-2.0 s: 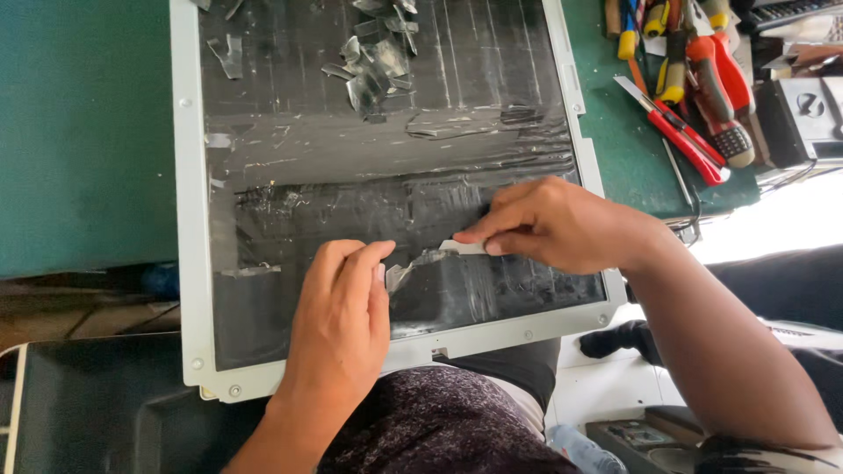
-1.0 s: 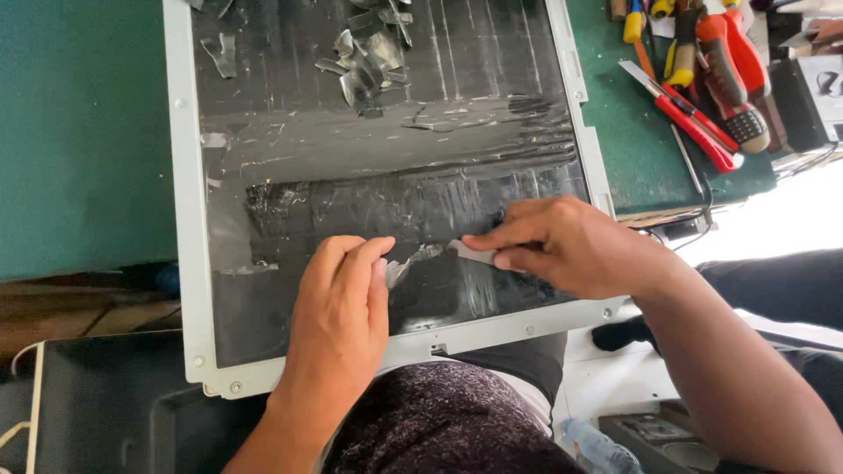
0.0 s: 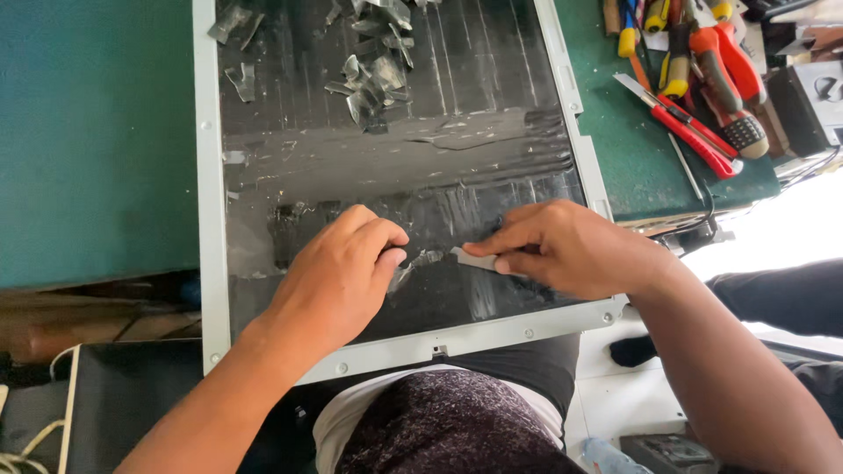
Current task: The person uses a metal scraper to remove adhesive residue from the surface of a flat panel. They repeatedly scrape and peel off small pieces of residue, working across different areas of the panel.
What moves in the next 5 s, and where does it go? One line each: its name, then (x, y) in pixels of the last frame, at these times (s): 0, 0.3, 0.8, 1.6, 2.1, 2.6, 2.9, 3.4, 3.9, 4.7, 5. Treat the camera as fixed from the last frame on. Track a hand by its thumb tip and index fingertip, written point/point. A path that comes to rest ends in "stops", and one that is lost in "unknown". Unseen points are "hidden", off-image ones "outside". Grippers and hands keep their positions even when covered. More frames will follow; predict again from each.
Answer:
flat metal scraper blade: (478, 259) (485, 264) (511, 235) (520, 229) (520, 232) (518, 233) (521, 228) (518, 235) stops
translucent film scrap: (402, 275) hidden hidden hidden (405, 278) (369, 131) (351, 97) (351, 97) (351, 97) (351, 97) hidden
small pointed film scrap: hidden hidden hidden hidden hidden hidden hidden hidden hidden (367, 227) (379, 93)
left hand: (393, 255)/(399, 246) (417, 249)/(438, 230) (447, 260)/(446, 267) (440, 269)/(438, 278) (417, 271)/(414, 275) (363, 125)/(364, 113) (339, 36)/(349, 6) (418, 284)/(418, 239) (416, 266)/(413, 276) (359, 205)/(366, 209) (348, 95)/(372, 67)
right hand: (500, 263)/(465, 247) (515, 270)/(481, 254) (531, 247)/(507, 218) (543, 243)/(520, 214) (545, 246)/(521, 214) (536, 247)/(519, 213) (539, 244)/(522, 209) (533, 254)/(522, 217) stops

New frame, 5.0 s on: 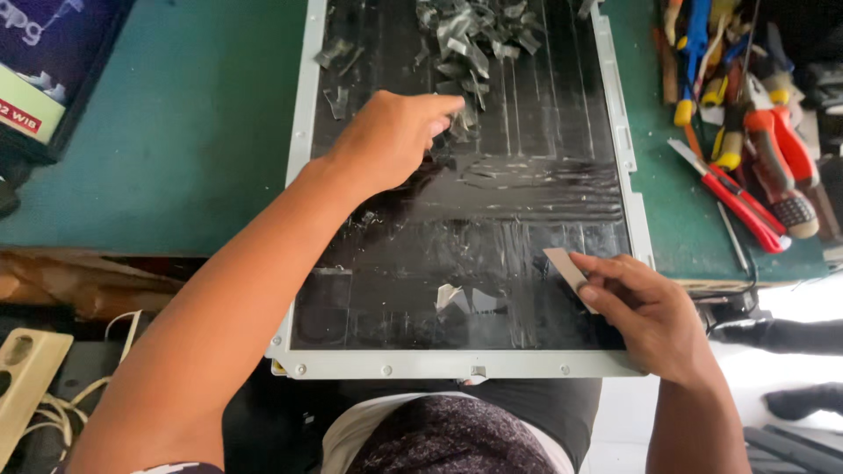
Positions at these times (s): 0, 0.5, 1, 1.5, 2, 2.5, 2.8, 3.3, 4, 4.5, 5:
flat metal scraper blade: (569, 273) (544, 284) (513, 290) (497, 285) (502, 288) (489, 275) (517, 278) (518, 282) (499, 283) (494, 292) (511, 300)
small pointed film scrap: (460, 126) (455, 158) stops
left hand: (436, 125)/(458, 104) (457, 253)/(460, 250) (433, 340)/(468, 260) (433, 342)/(450, 242) stops
right hand: (585, 292)/(573, 259) (564, 296)/(553, 275) (535, 296)/(510, 283) (523, 293)/(493, 278) (527, 295)/(496, 281) (513, 281)/(486, 267) (542, 287)/(509, 264) (541, 292)/(513, 272) (524, 289)/(494, 273) (517, 293)/(485, 283) (536, 297)/(500, 293)

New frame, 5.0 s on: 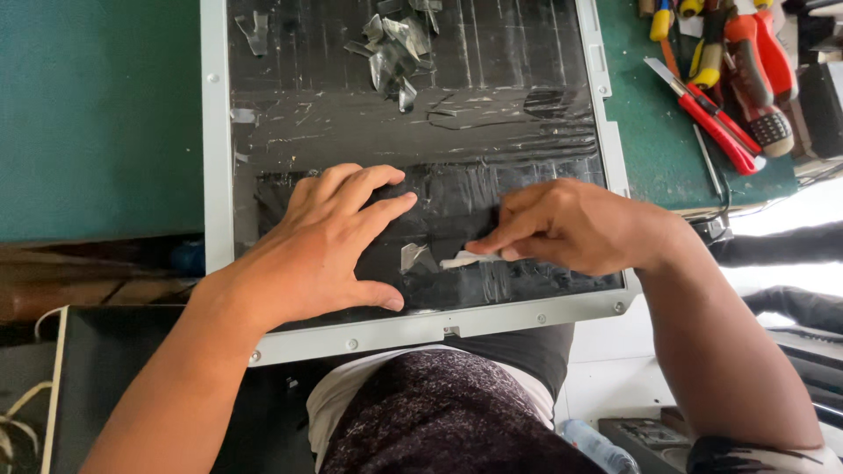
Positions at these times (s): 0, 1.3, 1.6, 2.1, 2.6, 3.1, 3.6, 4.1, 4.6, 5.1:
flat metal scraper blade: (481, 255) (486, 256) (461, 249) (481, 258) (457, 251) (450, 253) (447, 252) (425, 229) (408, 242) (421, 260)
left hand: (399, 309)/(414, 199) (401, 308)/(414, 196) (399, 310)/(411, 198) (398, 311)/(408, 197) (398, 311)/(404, 200) (392, 315)/(403, 202) (392, 318)/(401, 206) stops
right hand: (508, 250)/(469, 248) (511, 257)/(471, 247) (490, 243)/(451, 238) (512, 250)/(467, 251) (488, 251)/(448, 244) (476, 251)/(438, 245) (473, 251)/(436, 245) (455, 230)/(418, 217) (434, 234)/(398, 232) (451, 245)/(407, 256)

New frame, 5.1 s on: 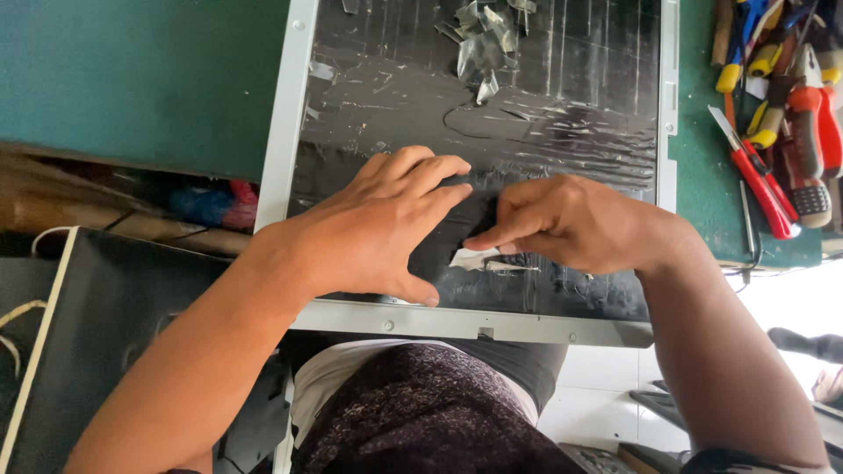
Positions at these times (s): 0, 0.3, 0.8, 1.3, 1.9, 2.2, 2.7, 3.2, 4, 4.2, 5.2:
flat metal scraper blade: (477, 253) (486, 239) (481, 247) (479, 252) (538, 259) (581, 262) (608, 244) (604, 246) (604, 244) (598, 242) (604, 246)
crumpled whitish film strip: (468, 261) (475, 262) (479, 261) (478, 264) (487, 263) (512, 265) (527, 269) (480, 259) (454, 147) (469, 51) (483, 5)
left hand: (430, 305)/(462, 197) (432, 306)/(464, 196) (434, 304)/(467, 194) (431, 303)/(468, 196) (430, 301)/(473, 200) (488, 311)/(512, 235) (528, 265)/(513, 265) (489, 282)/(485, 247) (459, 154)/(469, 154) (487, 69)/(492, 69) (549, 42)/(547, 57)
right hand: (510, 244)/(465, 246) (516, 234)/(478, 232) (506, 239)/(471, 234) (505, 240)/(470, 243) (563, 247)/(525, 250) (609, 264)/(573, 251) (623, 266)/(618, 232) (622, 266)/(615, 232) (620, 269)/(610, 234) (614, 267)/(601, 232) (620, 272)/(612, 232)

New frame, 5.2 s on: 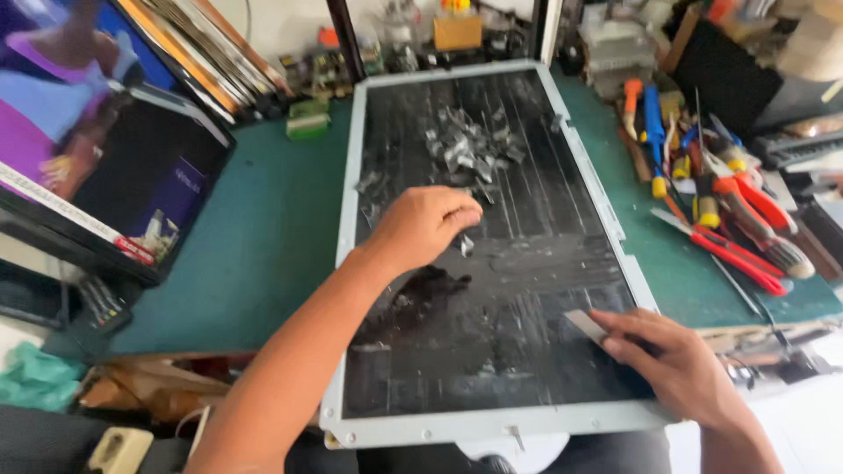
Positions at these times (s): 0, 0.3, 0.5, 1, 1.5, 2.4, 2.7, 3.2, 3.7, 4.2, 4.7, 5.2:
flat metal scraper blade: (587, 328) (592, 318) (590, 324) (555, 332) (401, 333) (405, 345) (397, 344) (400, 349) (401, 347) (400, 348) (399, 353) (400, 358)
left hand: (473, 212)/(479, 218) (457, 295)/(469, 281) (427, 376)/(436, 355) outside/(490, 439) (341, 351)/(350, 329) (359, 337)/(360, 343) (342, 324)/(347, 329) (335, 312)/(338, 300) (324, 310)/(329, 287) stops
right hand: (608, 346)/(590, 315) (608, 337)/(598, 311) (605, 339)/(595, 325) (569, 346)/(571, 335) (419, 341)/(401, 327) (420, 347)/(398, 341) (407, 345)/(390, 335) (409, 349)/(391, 344) (410, 350)/(395, 344) (408, 349)/(392, 343) (415, 357)/(394, 349) (424, 362)/(414, 368)

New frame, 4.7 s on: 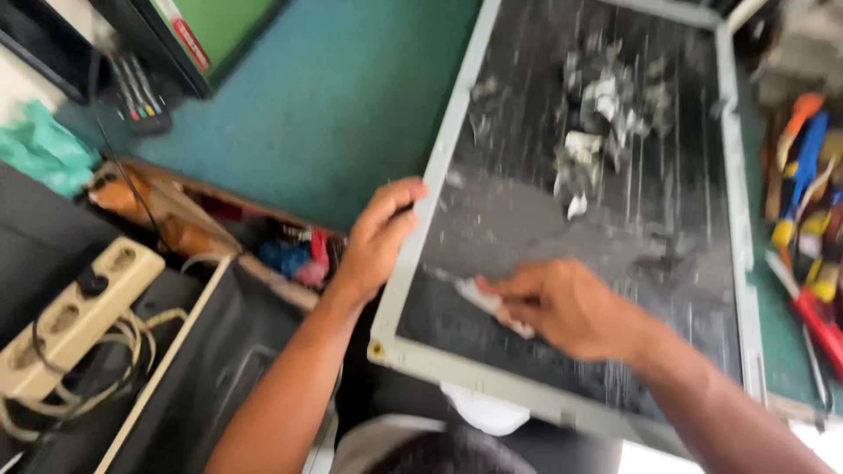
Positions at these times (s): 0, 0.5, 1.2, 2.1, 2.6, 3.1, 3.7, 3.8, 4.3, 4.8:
flat metal scraper blade: (487, 302) (487, 306) (496, 275) (498, 303) (496, 313) (489, 315) (497, 295) (492, 270) (491, 274) (494, 280)
right hand: (506, 313)/(481, 294) (514, 322)/(498, 323) (506, 284)/(487, 266) (517, 316)/(494, 306) (513, 313)/(491, 310) (506, 323)/(484, 317) (515, 306)/(493, 295) (508, 279)/(494, 261) (505, 287)/(491, 268) (512, 295)/(491, 278)

